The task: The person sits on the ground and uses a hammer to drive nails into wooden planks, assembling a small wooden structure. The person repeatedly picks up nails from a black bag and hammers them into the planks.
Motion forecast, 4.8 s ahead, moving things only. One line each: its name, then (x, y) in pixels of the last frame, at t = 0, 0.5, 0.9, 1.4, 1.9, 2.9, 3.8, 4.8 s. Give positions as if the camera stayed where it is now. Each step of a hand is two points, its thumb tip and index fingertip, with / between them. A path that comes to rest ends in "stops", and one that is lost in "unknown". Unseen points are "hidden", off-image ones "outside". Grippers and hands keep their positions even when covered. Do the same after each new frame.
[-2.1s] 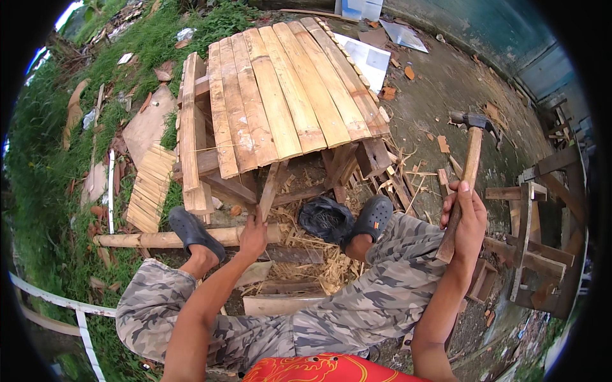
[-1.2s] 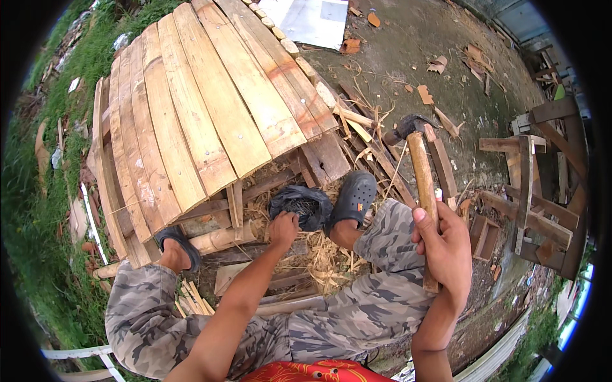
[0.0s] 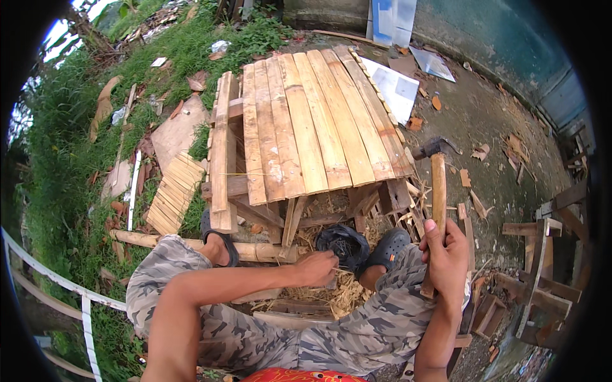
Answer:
claw hammer with wooden handle: (439, 202) (419, 173) (401, 166) (401, 169) (392, 173) (274, 99) (274, 95) (276, 100)
small metal nail: (338, 268) (268, 112) (252, 89) (258, 95) (259, 95) (260, 95) (262, 94) (254, 81)
left hand: (329, 269)/(332, 266) (262, 127)/(266, 119) (252, 91)/(250, 88) (253, 98)/(255, 94) (256, 98)/(255, 95) (258, 98)/(257, 95) (260, 99)/(259, 95) (251, 86)/(251, 80)
right hand: (429, 220)/(425, 232) (408, 194)/(405, 206) (392, 190)/(392, 202) (391, 193)/(391, 203) (383, 196)/(386, 209) (270, 117)/(293, 129) (270, 112)/(293, 119) (269, 114)/(293, 125)

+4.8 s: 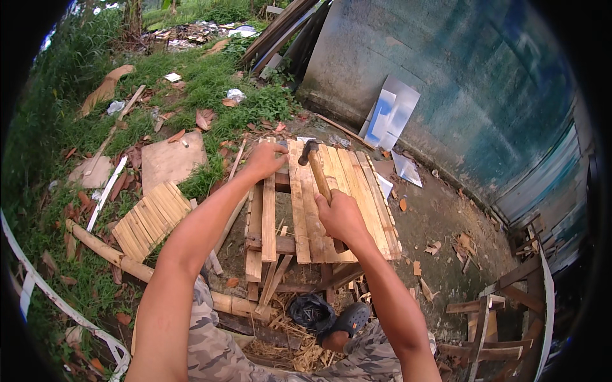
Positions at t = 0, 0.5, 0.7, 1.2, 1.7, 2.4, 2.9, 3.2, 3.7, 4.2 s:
claw hammer with wooden handle: (323, 186) (318, 188) (331, 172) (347, 150) (318, 183) (329, 170) (401, 230) (437, 254) (419, 253) (384, 253)
left hand: (287, 159)/(286, 153) (285, 161)/(287, 155) (284, 163)/(288, 156) (277, 164)/(289, 156) (279, 163)/(289, 156) (278, 163)/(287, 155) (267, 153)/(266, 146) (263, 172)/(250, 173) (271, 220)/(269, 214) (219, 182)/(210, 178)
right hand: (317, 195)/(327, 208) (315, 190)/(325, 204) (323, 181)/(332, 197) (332, 167)/(336, 184) (317, 185)/(326, 199) (319, 183)/(326, 199) (395, 242)/(394, 255) (430, 258)/(420, 269) (412, 259)/(405, 272) (380, 270)/(376, 281)

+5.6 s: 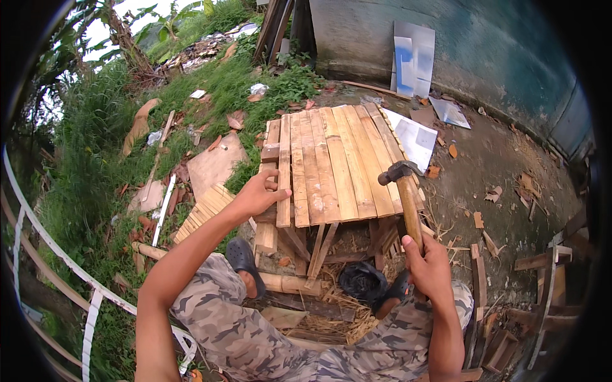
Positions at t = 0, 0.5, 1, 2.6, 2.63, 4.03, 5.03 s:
claw hammer with wooden handle: (411, 218) (407, 217) (396, 217) (467, 232) (467, 232) (463, 235) (460, 235)
left hand: (290, 193)/(277, 174) (296, 196)/(283, 177) (292, 183)/(277, 168) (356, 293)/(354, 292) (356, 294)/(354, 293) (351, 291)/(359, 288) (352, 276)/(354, 272)
right hand: (405, 236)/(408, 250) (402, 238)/(404, 249) (392, 237)/(397, 250) (460, 239)/(455, 258) (460, 240)/(456, 259) (456, 242)/(454, 260) (453, 242)/(451, 260)

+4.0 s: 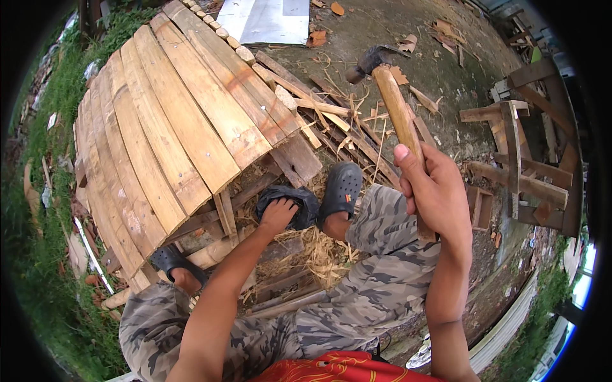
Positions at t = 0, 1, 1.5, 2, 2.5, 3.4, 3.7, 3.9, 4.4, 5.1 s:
left hand: (285, 216)/(292, 208) (276, 201)/(277, 195) (272, 197)/(279, 188) (271, 203)/(273, 197) (273, 198)/(275, 192) (275, 203)/(275, 203) (278, 197)/(276, 195) stops

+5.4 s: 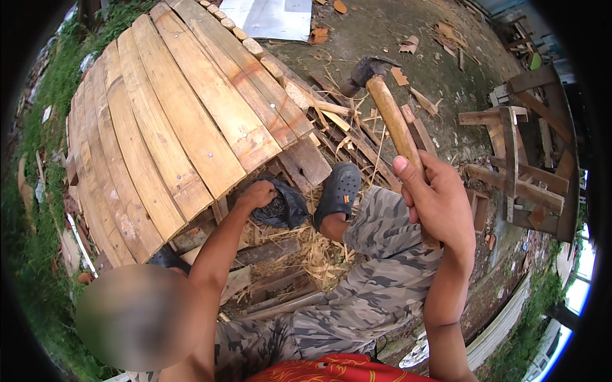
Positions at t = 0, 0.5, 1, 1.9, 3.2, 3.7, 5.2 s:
claw hammer with wooden handle: (401, 136) (399, 136) (402, 154) (314, 203) (311, 203) (309, 201) (313, 207)
left hand: (274, 194)/(275, 191) (273, 204)/(273, 198) (275, 212)/(273, 209) (275, 202)/(275, 196) (276, 194)/(273, 193) (280, 196)/(281, 192) (278, 194)/(279, 194)
right hand: (395, 160)/(405, 185) (394, 160)/(403, 184) (397, 174)/(411, 192) (313, 220)/(326, 220) (313, 218)/(322, 220) (312, 217)/(321, 217) (321, 229)/(329, 224)

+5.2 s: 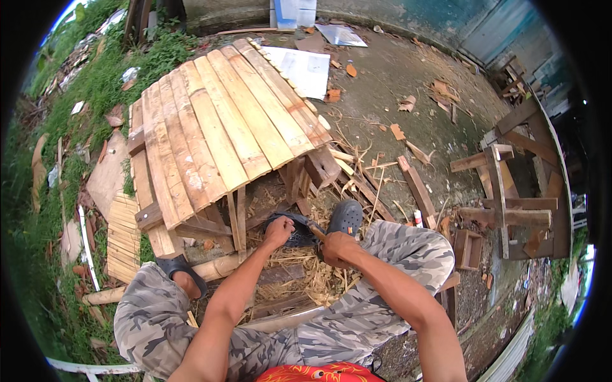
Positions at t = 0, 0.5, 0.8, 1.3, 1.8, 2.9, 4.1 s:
claw hammer with wooden handle: (319, 233) (313, 227) (304, 221) (277, 238) (254, 195) (264, 237) (266, 240)
small metal nail: (292, 227) (283, 236) (283, 245) (262, 295) (159, 208) (183, 202) (169, 193)
left hand: (290, 223)/(290, 224) (282, 236)/(283, 234) (282, 249)/(283, 245) (247, 306)/(255, 300) (159, 211)/(161, 203) (178, 209)/(181, 201) (167, 201)/(166, 189)
right hand: (325, 252)/(332, 250) (323, 244)/(334, 240) (304, 232)/(321, 240) (291, 255)/(310, 246) (280, 232)/(304, 225) (295, 236)/(284, 219) (299, 238)/(290, 223)

